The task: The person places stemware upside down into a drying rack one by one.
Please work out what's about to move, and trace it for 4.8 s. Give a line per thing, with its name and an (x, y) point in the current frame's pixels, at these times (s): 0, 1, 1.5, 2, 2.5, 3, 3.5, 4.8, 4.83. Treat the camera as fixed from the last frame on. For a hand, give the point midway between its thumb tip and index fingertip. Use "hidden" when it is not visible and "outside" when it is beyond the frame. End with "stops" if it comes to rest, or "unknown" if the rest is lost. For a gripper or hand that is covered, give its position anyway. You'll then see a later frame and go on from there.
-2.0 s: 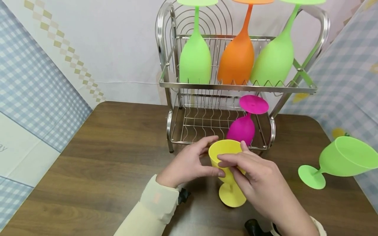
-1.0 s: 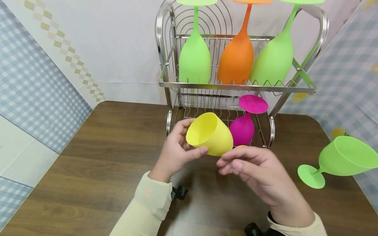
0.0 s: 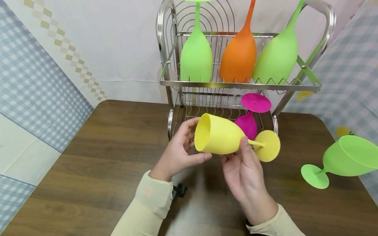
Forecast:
yellow plastic goblet: (229, 138) (225, 143) (221, 137) (220, 135) (217, 125) stops
left hand: (207, 136) (219, 148) (215, 144) (175, 117) (173, 123) stops
right hand: (239, 132) (225, 141) (220, 139) (221, 135) (220, 123) (219, 119) (219, 122) (316, 116) (318, 118)

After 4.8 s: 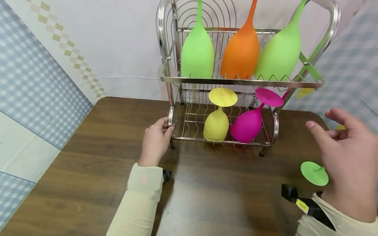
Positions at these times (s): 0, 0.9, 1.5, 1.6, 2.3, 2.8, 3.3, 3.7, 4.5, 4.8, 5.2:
green plastic goblet: (318, 172) (343, 170) (304, 162) (288, 158) (228, 163) (225, 155) (224, 150) (232, 155) (238, 152) (238, 136) (237, 128)
left hand: (174, 123) (175, 124) (174, 115) (179, 115) (227, 156) (222, 150) (215, 145) (219, 150) (220, 151) (212, 140) (207, 134)
right hand: (320, 115) (345, 129) (306, 151) (292, 157) (240, 182) (237, 158) (230, 152) (234, 157) (234, 153) (247, 154) (241, 154)

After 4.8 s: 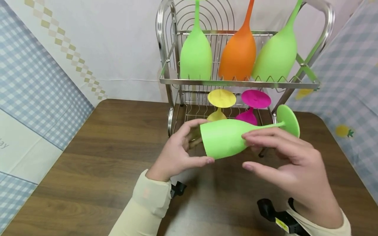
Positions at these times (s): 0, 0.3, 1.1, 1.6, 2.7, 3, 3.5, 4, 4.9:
green plastic goblet: (236, 136) (235, 128) (239, 133) (230, 138) (225, 137) (217, 139) (196, 131) (190, 126) (188, 119)
left hand: (212, 141) (206, 135) (216, 145) (224, 152) (171, 117) (173, 121) stops
right hand: (245, 153) (240, 154) (243, 125) (232, 135) (225, 137) (216, 136) (195, 128) (189, 121) (189, 111)

